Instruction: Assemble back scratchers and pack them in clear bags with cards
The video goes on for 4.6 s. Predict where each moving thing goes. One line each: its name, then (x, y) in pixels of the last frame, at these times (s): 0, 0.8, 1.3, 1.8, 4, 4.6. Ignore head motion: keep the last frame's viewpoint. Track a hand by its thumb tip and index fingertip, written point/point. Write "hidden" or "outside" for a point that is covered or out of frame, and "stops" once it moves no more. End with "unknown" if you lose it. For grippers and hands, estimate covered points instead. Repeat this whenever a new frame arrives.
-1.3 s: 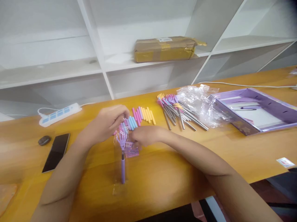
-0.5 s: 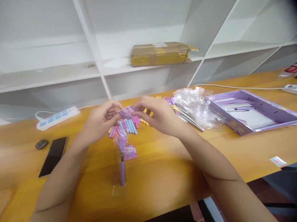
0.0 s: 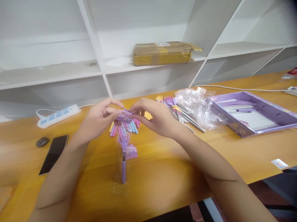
small purple printed card: (124, 116) (119, 123) (120, 123) (121, 124) (131, 121) outside
purple back scratcher in a clear bag: (123, 155) (125, 156) (127, 152) (128, 154) (140, 141) (290, 67)
left hand: (124, 111)/(123, 108) (124, 112)/(123, 110) (123, 111)/(121, 109) (120, 108)/(120, 109) (116, 114)/(122, 103) (127, 122)/(134, 117)
right hand: (132, 116)/(131, 114) (131, 126)/(123, 126) (131, 128)/(120, 125) (124, 129)/(124, 126) (145, 150)/(146, 145) (262, 76)/(265, 75)

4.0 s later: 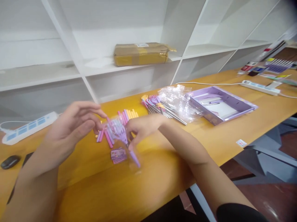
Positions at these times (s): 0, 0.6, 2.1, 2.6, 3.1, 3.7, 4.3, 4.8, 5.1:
small purple printed card: (115, 125) outside hidden hidden hidden hidden hidden hidden hidden
purple back scratcher in a clear bag: (126, 144) (239, 66) (209, 102) hidden hidden hidden hidden hidden hidden
yellow handle grip: (91, 137) (91, 137) (91, 137) (91, 137) (91, 137) (91, 137) (89, 133) (63, 120) hidden
telescopic metal rod with yellow claw: hidden hidden hidden hidden hidden hidden (183, 107) (159, 96) (142, 98)
left hand: (95, 121)/(101, 108) (110, 127)/(118, 120) (114, 139)/(121, 129) unknown
right hand: (131, 154)/(133, 148) (222, 74)/(224, 74) (208, 103)/(210, 103) (212, 96)/(211, 97) (182, 95)/(180, 95) (166, 110)/(168, 109) (175, 94)/(179, 98) (178, 58)/(171, 77) (175, 59)/(163, 78)

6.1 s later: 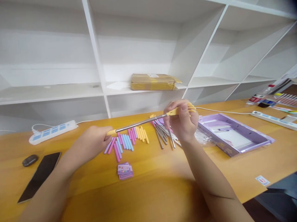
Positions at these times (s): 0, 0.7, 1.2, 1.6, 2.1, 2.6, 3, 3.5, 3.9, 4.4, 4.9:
yellow handle grip: (110, 133) (109, 132) (108, 130) (109, 130) (111, 132) (112, 134) (110, 134) (111, 134) (112, 134) (119, 136) (140, 150)
telescopic metal rod with yellow claw: (148, 120) (148, 122) (144, 122) (144, 122) (146, 124) (145, 124) (144, 124) (141, 126) (139, 126) (139, 130) (142, 138)
left hand: (105, 138)/(101, 143) (103, 136)/(100, 140) (97, 135)/(97, 138) (98, 137)/(99, 140) (101, 138)/(101, 142) (102, 139)/(102, 144) (100, 139)/(100, 144) (100, 140)/(101, 145) (103, 139)/(103, 144) (113, 141)/(112, 146) (147, 151)/(140, 154)
right hand: (181, 104)/(171, 111) (185, 108)/(170, 116) (175, 112)/(158, 118) (174, 113)/(157, 118) (178, 112)/(159, 121) (177, 112)/(159, 120) (172, 113)/(157, 121) (167, 114)/(152, 124) (163, 116)/(148, 124) (158, 118)/(145, 129) (137, 125)/(133, 126)

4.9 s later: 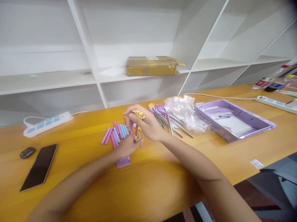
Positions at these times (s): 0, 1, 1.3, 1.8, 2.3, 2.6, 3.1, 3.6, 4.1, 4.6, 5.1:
yellow handle grip: (136, 140) (138, 142) (137, 142) (138, 140) (138, 140) (132, 132) (94, 120) (47, 105) (17, 94) outside (25, 106)
telescopic metal rod with yellow claw: (137, 128) (137, 133) (136, 134) (137, 133) (137, 133) (135, 122) (135, 104) (149, 89) (139, 83) (125, 86) (128, 90)
left hand: (143, 140)/(136, 143) (141, 146)/(134, 145) (142, 146)/(136, 145) (142, 145)/(135, 143) (141, 145)/(135, 143) (135, 136)/(128, 138) unknown
right hand: (129, 115)/(125, 116) (139, 121)/(131, 124) (137, 130)/(129, 132) (137, 125)/(133, 128) (136, 126)/(132, 129) (134, 113)/(127, 106) (163, 89)/(151, 101) (252, 55)/(228, 77) (234, 64)/(220, 76) (213, 63)/(202, 74) (198, 68)/(189, 77)

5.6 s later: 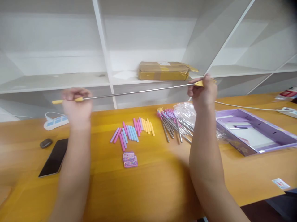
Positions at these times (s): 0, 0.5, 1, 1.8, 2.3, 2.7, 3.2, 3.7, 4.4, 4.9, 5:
yellow handle grip: (67, 101) (102, 107) (95, 112) (86, 105) (36, 101) (45, 97) (47, 99) (55, 99) (88, 107) (87, 108) (84, 110)
telescopic metal rod with yellow claw: (144, 91) (131, 113) (135, 105) (137, 99) (136, 92) (141, 91) (142, 91) (135, 92) (135, 99) (131, 104) (131, 105)
left hand: (66, 89)/(66, 98) (113, 93)/(108, 108) (119, 94)/(109, 112) (104, 88)/(95, 103) (30, 88)/(31, 100) (51, 86)/(39, 87) (41, 86)/(37, 96) (7, 94)/(34, 104) (87, 91)/(93, 108) (96, 85)/(101, 110) (97, 85)/(100, 112)
right hand: (217, 65)/(194, 82) (149, 110)/(132, 119) (156, 91)/(141, 105) (164, 82)/(149, 96) (227, 70)/(216, 82) (225, 74)/(219, 81) (225, 77)/(219, 81) (211, 76)/(209, 82) (162, 82)/(158, 99) (142, 92)/(140, 111) (140, 93)/(139, 112)

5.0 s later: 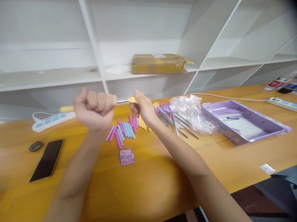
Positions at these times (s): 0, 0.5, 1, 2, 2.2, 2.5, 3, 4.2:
yellow handle grip: (70, 109) (63, 114) (54, 106) (41, 96) (44, 95) (50, 95) hidden (130, 106)
telescopic metal rod with yellow claw: (123, 101) (122, 101) (128, 85) (136, 85) (137, 85) (141, 85) (132, 96) (151, 91)
left hand: (82, 80)/(89, 110) (64, 81)/(80, 111) unknown
right hand: (133, 87)/(133, 108) (137, 83)/(142, 98) (225, 65)/(212, 76) (230, 64)/(217, 77) (229, 65)/(215, 76) (226, 68)/(217, 76) (169, 78)/(161, 94) (157, 74)/(157, 88)

